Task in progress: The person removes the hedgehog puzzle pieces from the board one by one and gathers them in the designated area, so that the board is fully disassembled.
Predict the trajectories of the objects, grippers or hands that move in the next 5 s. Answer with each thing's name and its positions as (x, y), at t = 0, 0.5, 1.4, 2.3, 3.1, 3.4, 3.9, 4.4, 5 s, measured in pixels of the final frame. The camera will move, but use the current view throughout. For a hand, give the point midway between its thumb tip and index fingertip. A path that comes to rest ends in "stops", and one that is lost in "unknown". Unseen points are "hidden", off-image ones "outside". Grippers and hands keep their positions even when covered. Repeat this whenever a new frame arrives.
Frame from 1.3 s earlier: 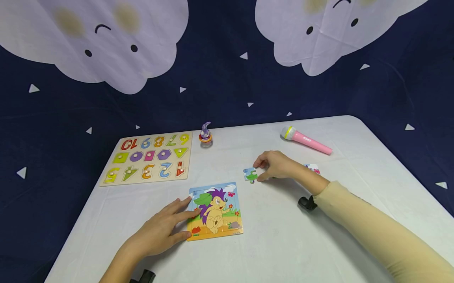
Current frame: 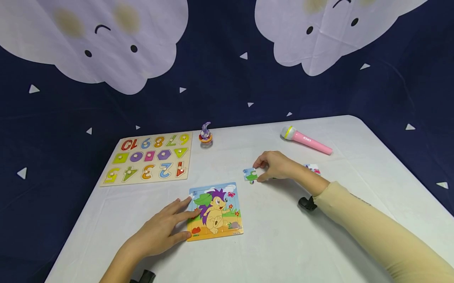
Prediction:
hedgehog snout and flower puzzle piece: (228, 208) (228, 208) (228, 208) (228, 208) (228, 208) (229, 207) (229, 206) (231, 205) (240, 201)
right hand: (257, 175) (258, 175) (255, 174) (234, 207) (232, 209) (229, 209) (230, 207) (234, 206) (246, 203)

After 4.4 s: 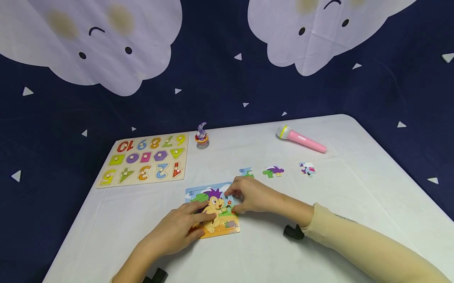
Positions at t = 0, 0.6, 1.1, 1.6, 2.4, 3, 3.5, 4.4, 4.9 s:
hedgehog snout and flower puzzle piece: (227, 204) (237, 200) (260, 192) (273, 192) (291, 195) (302, 193) (312, 187) stops
left hand: (211, 225) (206, 224) (197, 227) stops
right hand: (230, 205) (243, 202) (266, 193) (279, 194) (297, 197) (308, 195) (318, 189) stops

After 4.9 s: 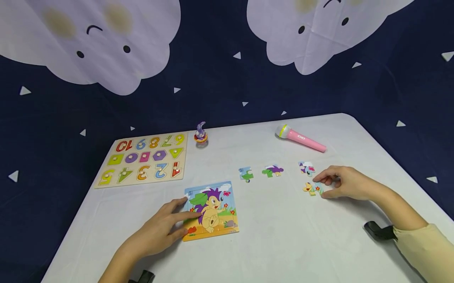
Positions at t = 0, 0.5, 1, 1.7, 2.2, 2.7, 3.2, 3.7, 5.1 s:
hedgehog body puzzle piece: (211, 208) (211, 208) (211, 208) (211, 208) (211, 208) (211, 208) (210, 207) (211, 204) (218, 202)
right hand: (319, 189) (318, 186) (307, 185) (259, 195) (229, 198) (211, 206) (210, 206) (210, 207) (219, 202)

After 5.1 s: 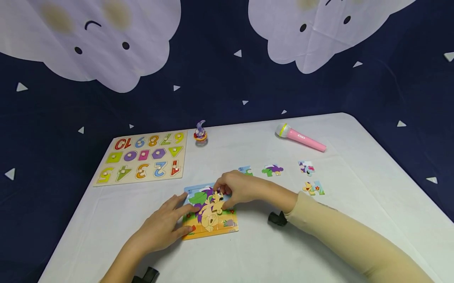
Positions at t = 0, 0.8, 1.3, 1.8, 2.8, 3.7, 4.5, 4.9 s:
hedgehog body puzzle piece: (218, 201) (234, 198) (247, 196) (262, 193) (280, 189) stops
right hand: (218, 201) (235, 197) (249, 196) (264, 194) (282, 190) (283, 191) (285, 193) (286, 193)

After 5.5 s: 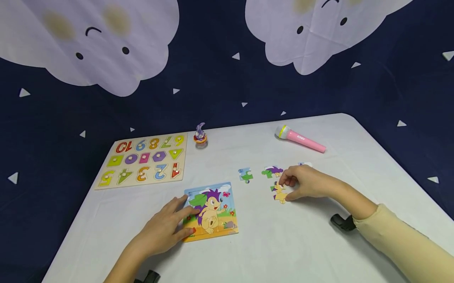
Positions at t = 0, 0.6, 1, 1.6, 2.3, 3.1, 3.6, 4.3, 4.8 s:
left hand: (198, 224) (194, 218) stops
right hand: (285, 194) (267, 189) (247, 195) (220, 203) (201, 212) (201, 215) stops

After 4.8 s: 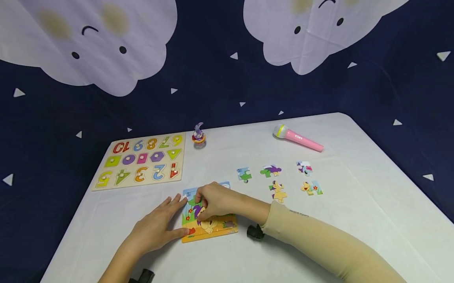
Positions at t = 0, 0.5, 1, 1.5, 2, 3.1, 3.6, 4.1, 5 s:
purple spikes and red flowers puzzle piece: (194, 212) (198, 212) (211, 206) (228, 199) (242, 196) (249, 194) (249, 195) (249, 194) hidden
right hand: (197, 214) (202, 213) (214, 207) (231, 202) (246, 198) (253, 195) (254, 196) (252, 196) (233, 216)

